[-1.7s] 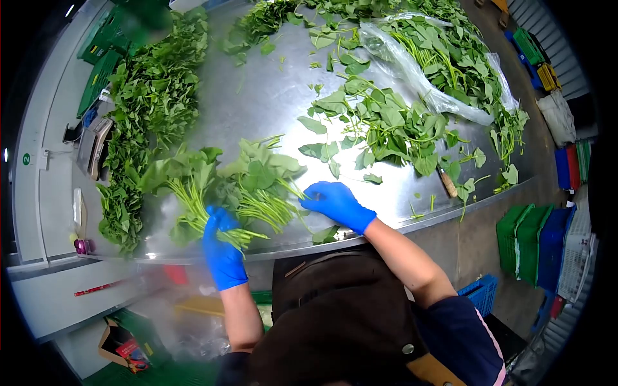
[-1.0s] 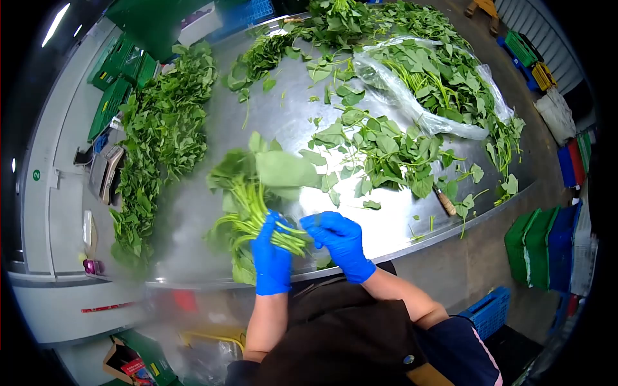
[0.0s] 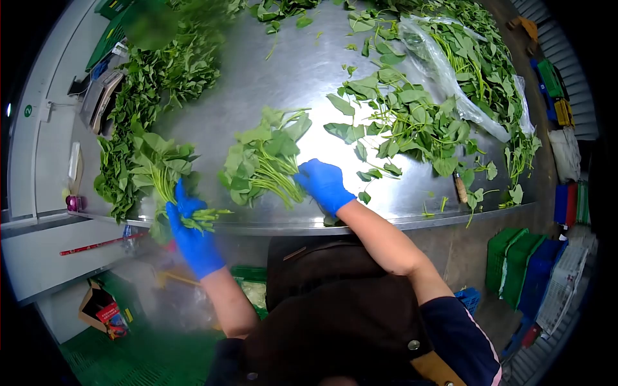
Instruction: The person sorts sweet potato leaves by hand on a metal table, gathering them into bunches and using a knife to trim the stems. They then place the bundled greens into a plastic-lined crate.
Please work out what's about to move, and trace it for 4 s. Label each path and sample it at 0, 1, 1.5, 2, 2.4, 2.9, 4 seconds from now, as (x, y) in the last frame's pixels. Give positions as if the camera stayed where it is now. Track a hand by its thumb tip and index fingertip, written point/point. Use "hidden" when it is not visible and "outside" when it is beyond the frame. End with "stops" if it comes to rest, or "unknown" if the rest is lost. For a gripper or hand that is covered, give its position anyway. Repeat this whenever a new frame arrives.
large bunch of sweet potato leaves: (164, 181) (235, 156) (284, 160) (236, 170) (258, 162) (259, 163) (228, 158)
leafy sweet potato sprig: hidden (372, 112) (327, 119) (395, 104) (292, 126) hidden hidden
left hand: (165, 205)/(178, 184) (270, 168)/(260, 160) (320, 170)/(313, 163) (267, 165)/(263, 159) (303, 171)/(287, 161) (303, 177)/(292, 164) (231, 178)/(242, 166)
right hand: (298, 175)/(302, 168) (375, 152)/(365, 150) (348, 179)/(350, 166) (401, 140)/(385, 136) (317, 191)/(317, 173) (320, 185)/(318, 176) (347, 173)/(352, 171)

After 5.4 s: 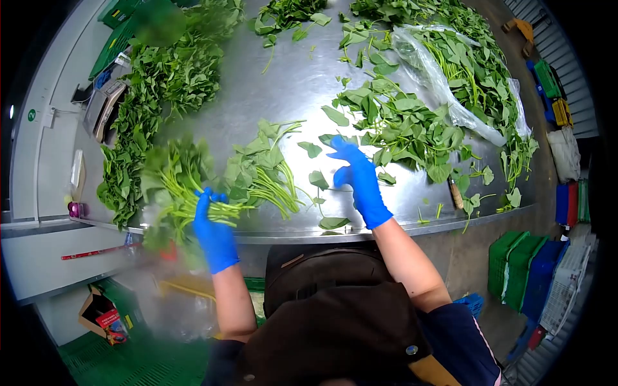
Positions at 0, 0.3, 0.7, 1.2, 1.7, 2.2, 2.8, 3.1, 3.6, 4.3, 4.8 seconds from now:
large bunch of sweet potato leaves: (182, 193) (196, 195) (179, 197) (195, 180) (197, 180) (227, 165) (276, 151) (271, 159) (321, 130) (294, 143) (286, 153)
leafy sweet potato sprig: hidden hidden (271, 156) (331, 133) (367, 158) (374, 142) (379, 113) (347, 104) (465, 143) (382, 103) (348, 112)
left hand: (205, 194)/(207, 189) (206, 201)/(212, 194) (199, 198)/(201, 193) (219, 187)/(219, 180) (217, 194)/(217, 185) (255, 186)/(253, 174) (320, 175)/(306, 154) (311, 178)/(303, 163) (356, 154)/(353, 145) (328, 168)/(324, 155) (321, 176)/(319, 162)
right hand: (341, 160)/(330, 158) (291, 204)/(295, 196) (288, 190)/(290, 188) (353, 170)/(355, 166) (391, 178)/(393, 176) (366, 167)/(369, 176) (322, 150)/(334, 151) (322, 171)/(326, 155) (387, 178)/(382, 169) (353, 176)/(350, 154) (331, 188)/(328, 158)

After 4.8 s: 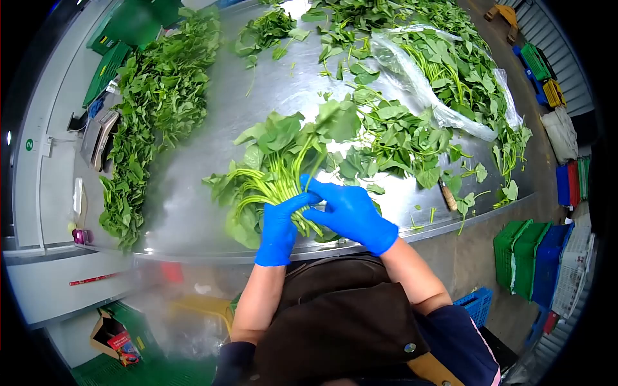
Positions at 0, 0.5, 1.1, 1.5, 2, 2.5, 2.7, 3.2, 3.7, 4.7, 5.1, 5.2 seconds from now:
large bunch of sweet potato leaves: (268, 179) (261, 174) (162, 216) (178, 214) (185, 206) (234, 197) (225, 188) (165, 209) (173, 209) (193, 203) (183, 218) (186, 211)
leafy sweet potato sprig: (323, 133) (311, 147) hidden hidden hidden hidden hidden hidden hidden hidden hidden hidden
left hand: (304, 197)/(302, 183) (287, 202)/(292, 192) (177, 240)/(180, 221) (192, 231)/(197, 221) (216, 216)/(212, 208) (277, 211)/(267, 195) (256, 201)/(250, 190) (181, 236)/(183, 217) (192, 230)/(194, 220) (218, 218)/(218, 208) (194, 234)/(199, 221) (197, 230)/(201, 220)
right hand: (312, 210)/(307, 181) (344, 188)/(341, 181) (324, 199)/(322, 182) (283, 204)/(289, 201) (275, 200)/(280, 194) (282, 202)/(280, 196) (307, 199)/(300, 197) (307, 195)/(306, 175) (306, 196)/(304, 199) (318, 179)/(310, 179) (297, 199)/(294, 186) (283, 195)/(281, 188)

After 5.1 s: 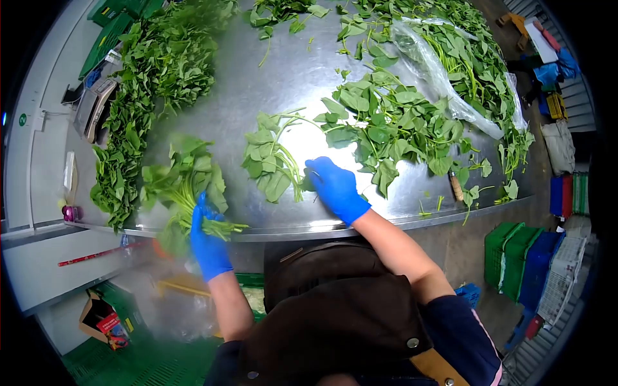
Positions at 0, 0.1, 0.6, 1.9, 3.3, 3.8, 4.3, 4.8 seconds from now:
large bunch of sweet potato leaves: (185, 190) (190, 182) (194, 172) (252, 172) (261, 166) (246, 173) (197, 187) (189, 197)
left hand: (198, 207)/(203, 194) (202, 203)/(207, 192) (205, 201)/(210, 189) (272, 192)/(271, 179) (289, 193)/(283, 177) (268, 200)/(273, 187) (228, 203)/(223, 195) (219, 217)/(218, 204)
right hand: (313, 174)/(310, 161) (298, 169)/(296, 162) (293, 166)/(298, 165) (294, 184)/(287, 175) (296, 182)/(304, 179) (285, 212)/(279, 198) (266, 212)/(258, 192) (285, 191)/(280, 174)

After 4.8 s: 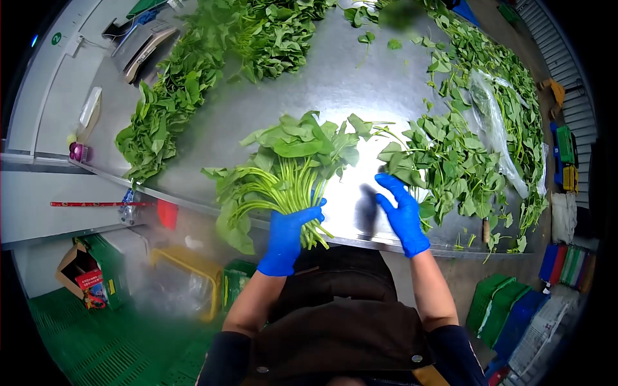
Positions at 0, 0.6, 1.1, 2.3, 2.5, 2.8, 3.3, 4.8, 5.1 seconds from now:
large bunch of sweet potato leaves: (282, 179) (333, 185) (359, 180) (351, 149) (336, 156) (326, 137) (332, 112) (305, 164) (298, 169)
left hand: (319, 210)/(315, 195) (333, 190)/(329, 171) (347, 172)/(349, 155) (361, 203)/(361, 169) (346, 206)/(350, 175) (328, 182)/(332, 170) (330, 151)/(336, 138) (325, 201)/(331, 182) (299, 207)/(313, 184)
right hand: (379, 199)/(378, 181) (404, 163)/(379, 149) (417, 161)/(397, 153) (429, 185)/(403, 201) (408, 209)/(393, 236) (361, 234)/(350, 233) (254, 239)/(226, 219) (328, 209)/(288, 179) (304, 203)/(262, 160)

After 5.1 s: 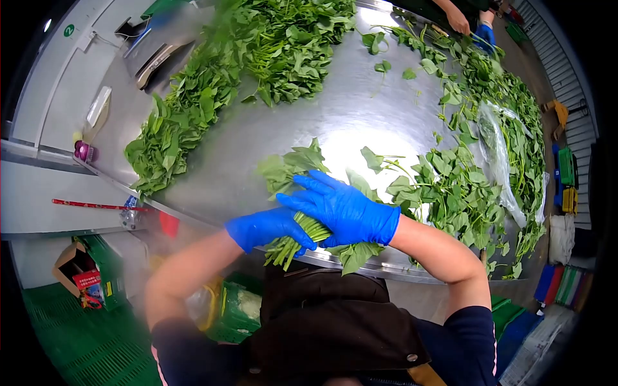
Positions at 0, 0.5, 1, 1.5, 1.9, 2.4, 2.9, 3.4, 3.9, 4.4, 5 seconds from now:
large bunch of sweet potato leaves: (314, 205) (289, 193) (285, 194) (274, 148) (257, 89) (266, 88) stops
pile of loose leaf trimmings: (454, 198) (454, 198) (454, 198) (454, 198) (454, 198) (454, 198) (454, 198) (454, 198) (449, 203) (437, 171) (502, 229)
left hand: (315, 244)/(328, 222) (282, 229)/(299, 212) (267, 220)/(284, 210) (248, 163)/(264, 146) (241, 108)/(226, 80) (263, 94)/(251, 72) (255, 93)/(242, 71) (243, 93)/(231, 80) (367, 225)/(364, 174) (458, 205)/(452, 175) (524, 256)/(539, 234)
right hand: (319, 239)/(284, 199) (289, 221)/(256, 179) (281, 213)/(250, 170) (260, 164)/(243, 120) (252, 93)/(248, 67) (259, 72)/(253, 49) (278, 85)/(273, 66) (364, 180)/(368, 161) (488, 236)/(499, 234) (466, 197)/(477, 176) (523, 244)/(527, 234)

